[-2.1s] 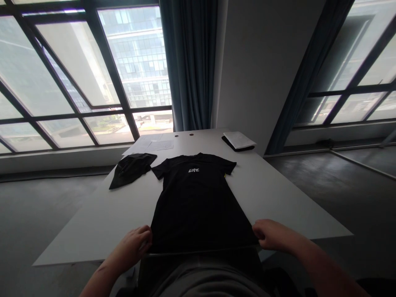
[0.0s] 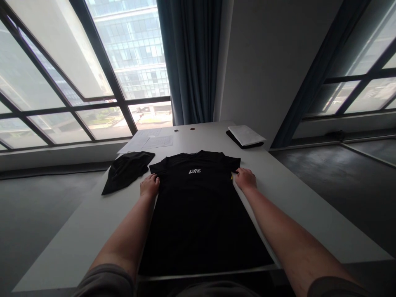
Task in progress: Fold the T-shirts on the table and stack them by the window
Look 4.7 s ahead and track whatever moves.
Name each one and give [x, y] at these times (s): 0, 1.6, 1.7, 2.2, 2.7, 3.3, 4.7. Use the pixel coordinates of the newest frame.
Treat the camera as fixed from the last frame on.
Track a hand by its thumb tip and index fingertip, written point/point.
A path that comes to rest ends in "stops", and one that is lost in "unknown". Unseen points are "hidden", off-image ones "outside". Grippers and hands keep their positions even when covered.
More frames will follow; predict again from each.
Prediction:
left hand: [158, 178]/[157, 176] [165, 174]/[159, 165] [165, 176]/[162, 164] [164, 178]/[171, 167] [160, 179]/[165, 178] [160, 175]/[163, 174] [181, 162]/[180, 157]
right hand: [239, 175]/[236, 172] [236, 173]/[236, 175] [236, 173]/[236, 175] [236, 172]/[236, 175] [236, 173]/[236, 175] [232, 174]/[230, 171] [232, 165]/[236, 166]

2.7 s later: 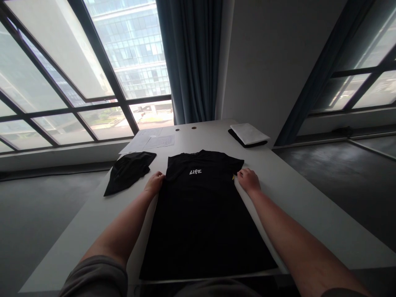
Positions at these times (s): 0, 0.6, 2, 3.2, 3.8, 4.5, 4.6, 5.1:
left hand: [162, 179]/[167, 179] [162, 175]/[164, 175] [183, 162]/[181, 157] [233, 181]/[232, 174] [203, 163]/[204, 160] [215, 173]/[210, 166] [216, 172]/[210, 166] [213, 171]/[207, 165]
right hand: [239, 173]/[239, 176] [235, 174]/[233, 171] [235, 165]/[239, 166] [233, 161]/[232, 157] [222, 163]/[216, 155] [230, 170]/[226, 168] [231, 170]/[227, 170] [230, 172]/[227, 172]

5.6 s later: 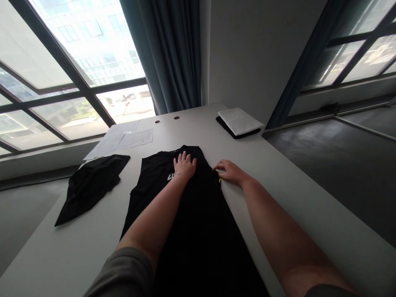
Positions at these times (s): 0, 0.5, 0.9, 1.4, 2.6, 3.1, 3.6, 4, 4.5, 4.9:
black printed T-shirt: [183, 217] [186, 214] [186, 213] [183, 212] [181, 219] [175, 228] [177, 233] [176, 232] [174, 238] [179, 235]
left hand: [195, 160]/[190, 156] [191, 155]/[191, 148] [190, 152]/[189, 145] [174, 157]/[167, 153] [144, 205]/[142, 191] [133, 248]/[134, 226] [122, 273]/[122, 247] [162, 224]/[160, 206] [170, 211]/[168, 196] [170, 215]/[171, 200]
right hand: [218, 173]/[212, 171] [219, 172]/[212, 171] [219, 172]/[213, 171] [218, 172]/[213, 171] [217, 177]/[210, 168] [219, 235]/[215, 211] [233, 249]/[230, 225] [176, 215]/[180, 197] outside/[163, 259] [205, 253]/[204, 227]

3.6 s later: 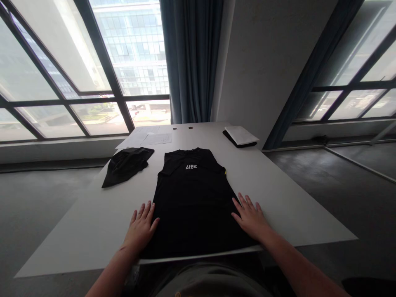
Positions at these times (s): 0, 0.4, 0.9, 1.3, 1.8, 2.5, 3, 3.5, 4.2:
left hand: [156, 219]/[154, 205] [186, 191]/[183, 181] [190, 186]/[187, 177] [190, 188]/[190, 180] [173, 206]/[175, 195] unknown
right hand: [234, 212]/[232, 199] [195, 187]/[197, 178] [194, 228]/[187, 210] [215, 210]/[214, 196] [215, 209]/[215, 196] [220, 219]/[218, 204] [221, 221]/[218, 206] [203, 184]/[204, 173] [206, 178]/[206, 170]

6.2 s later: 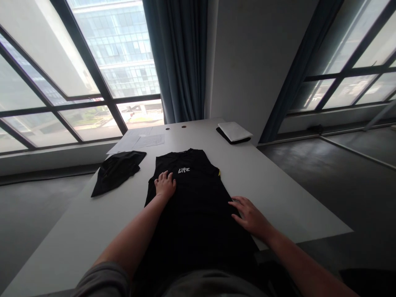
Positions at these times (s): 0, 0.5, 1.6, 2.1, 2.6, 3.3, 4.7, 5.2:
black printed T-shirt: [189, 204] [191, 201] [183, 198] [178, 202] [183, 197] [182, 197] [178, 189] [177, 188]
left hand: [174, 179]/[172, 173] [203, 158]/[205, 157] [186, 155]/[189, 153] [187, 162]/[186, 157] [188, 160]/[185, 155] [166, 156]/[160, 153] [177, 172]/[176, 169] [198, 218]/[192, 218]
right hand: [234, 213]/[228, 203] [243, 228]/[247, 230] [213, 247]/[201, 241] [196, 236]/[188, 228] [200, 212]/[193, 198] [203, 213]/[196, 199] [199, 202]/[193, 191] [206, 196]/[205, 196]

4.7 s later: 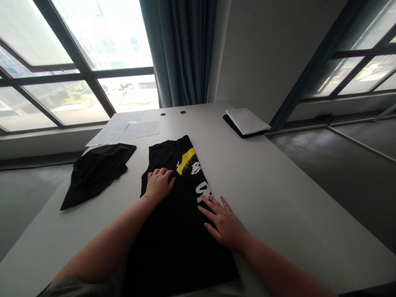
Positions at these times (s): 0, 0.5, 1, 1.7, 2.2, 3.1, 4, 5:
black printed T-shirt: [176, 202] [176, 204] [174, 207] [176, 203] [178, 202] [178, 201] [176, 201] [175, 210]
left hand: [175, 177]/[174, 172] [205, 252]/[197, 248] [202, 263]/[196, 267] [201, 243]/[197, 247] [217, 235]/[214, 240] [204, 250]/[202, 254] [212, 261]/[209, 222] [201, 286]/[208, 286]
right hand: [206, 224]/[197, 207] [214, 216]/[213, 215] [214, 211]/[214, 213] [175, 151]/[181, 151] [195, 137]/[198, 138] [181, 146]/[184, 140] [204, 183]/[199, 173] [229, 279]/[225, 281]

